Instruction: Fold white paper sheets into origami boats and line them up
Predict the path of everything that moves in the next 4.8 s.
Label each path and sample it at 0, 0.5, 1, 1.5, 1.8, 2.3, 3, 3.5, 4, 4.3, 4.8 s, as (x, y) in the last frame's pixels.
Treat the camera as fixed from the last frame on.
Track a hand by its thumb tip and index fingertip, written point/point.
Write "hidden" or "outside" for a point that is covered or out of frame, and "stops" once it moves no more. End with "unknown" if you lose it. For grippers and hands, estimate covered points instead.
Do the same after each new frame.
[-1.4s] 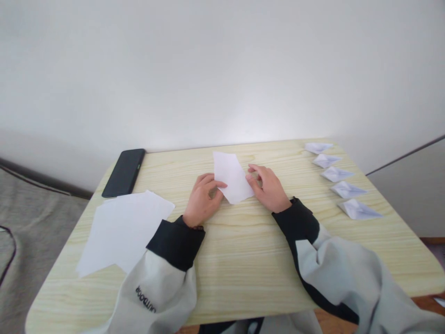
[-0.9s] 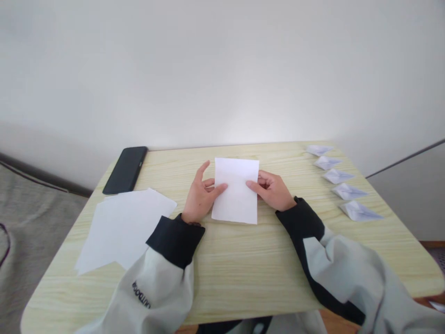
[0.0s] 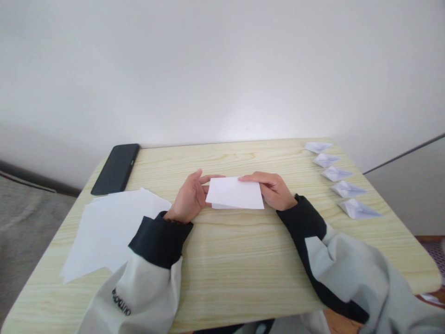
small white origami paper sheet: (235, 193) (235, 191) (230, 192) (230, 192) (230, 192) (230, 192) (231, 193) (232, 196) (237, 209) (238, 218) (236, 215)
left hand: (207, 169)/(226, 180) (225, 181)/(224, 182) (223, 178)/(224, 180) (222, 180)/(223, 179) (222, 181)/(223, 179) (223, 181)/(223, 178) (222, 180)/(223, 181) (224, 181)/(224, 182) (230, 189)/(229, 191) (235, 195)/(232, 200) (231, 191)/(228, 194)
right hand: (253, 182)/(238, 182) (252, 178)/(239, 173) (242, 186)/(239, 180) (242, 186)/(238, 180) (242, 188)/(238, 179) (242, 189)/(238, 180) (241, 190)/(238, 178) (241, 191)/(236, 185) (235, 190)/(234, 194) (234, 195)/(235, 200) (238, 196)/(242, 201)

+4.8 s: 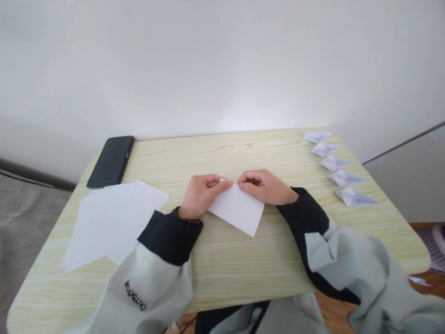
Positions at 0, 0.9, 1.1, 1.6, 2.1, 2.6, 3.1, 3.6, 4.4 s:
small white origami paper sheet: (238, 206) (237, 190) (237, 196) (244, 198) (248, 195) (237, 189) (238, 193) (242, 188) (232, 191)
left hand: (233, 182)/(230, 186) (230, 175)/(226, 176) (233, 180)/(230, 178) (225, 184)/(225, 187) (221, 180)/(223, 182) (225, 177)/(223, 181) (223, 181)/(223, 184) (217, 174)/(219, 177) (223, 178)/(223, 182)
right hand: (240, 187)/(244, 192) (242, 178)/(240, 182) (243, 183)/(241, 187) (247, 184)/(246, 189) (251, 182)/(252, 187) (244, 175)/(245, 174) (248, 175)/(246, 178) (253, 171)/(251, 174) (243, 180)/(243, 178)

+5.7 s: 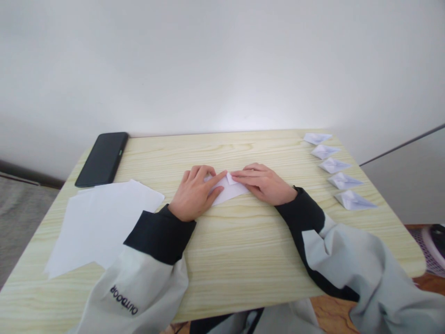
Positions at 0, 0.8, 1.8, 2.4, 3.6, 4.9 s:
small white origami paper sheet: (229, 187) (230, 188) (231, 187) (231, 186) (227, 201) (235, 198)
left hand: (221, 187)/(226, 173) (222, 187)/(227, 173) (222, 186)/(230, 173) (224, 187)/(227, 171) (226, 182)/(224, 188) (222, 185)/(231, 185)
right hand: (244, 183)/(231, 180) (244, 185)/(231, 180) (242, 182)/(236, 182) (239, 180)/(237, 174) (240, 184)/(244, 190) (242, 176)/(241, 174)

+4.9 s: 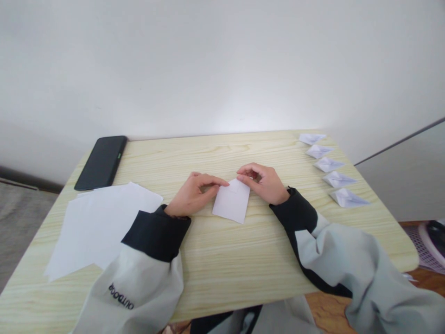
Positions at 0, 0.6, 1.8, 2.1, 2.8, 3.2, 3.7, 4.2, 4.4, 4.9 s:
small white origami paper sheet: (232, 199) (231, 183) (229, 169) stops
left hand: (219, 187)/(228, 187) (221, 184)/(225, 178) (223, 186)/(226, 178) (224, 189)/(230, 183) (225, 191)/(230, 187) stops

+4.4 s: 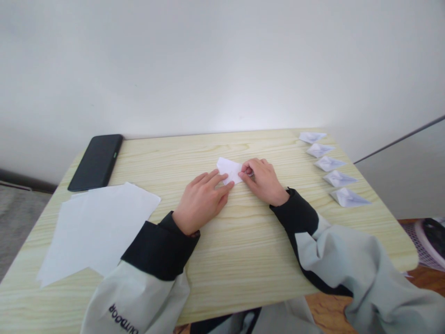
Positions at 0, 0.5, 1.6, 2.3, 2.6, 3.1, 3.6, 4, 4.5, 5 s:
small white origami paper sheet: (231, 171) (231, 172) (231, 172) (231, 175) (236, 186) (232, 189) stops
left hand: (226, 193)/(234, 186) (227, 193)/(233, 187) (227, 191)/(229, 187) (224, 183)/(222, 171) (223, 184)/(230, 180) (227, 187)/(229, 177) (225, 185)/(226, 177) stops
right hand: (241, 174)/(242, 173) (243, 177)/(244, 170) (243, 178)/(239, 170) (236, 187)/(237, 172) (241, 178)/(236, 171) (234, 187)/(235, 174) (239, 175)/(239, 178) (238, 174)/(239, 175) (239, 177)/(236, 178) (240, 182)/(232, 184)

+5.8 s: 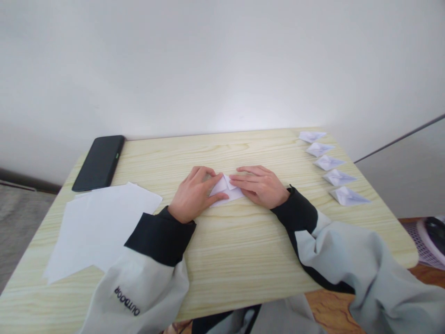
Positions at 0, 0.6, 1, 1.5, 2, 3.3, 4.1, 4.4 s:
left hand: (226, 194)/(223, 177) (218, 181)/(219, 175) (216, 180)/(220, 175) (218, 177)/(215, 175) (215, 176)/(216, 171) (217, 179)/(219, 177) (217, 182)/(220, 181) (217, 183)/(221, 182)
right hand: (240, 187)/(229, 184) (237, 186)/(228, 183) (238, 186)/(228, 183) (237, 188)/(227, 184) (236, 188)/(227, 186) (235, 193)/(223, 188) (239, 196)/(233, 196) (242, 195)/(233, 191)

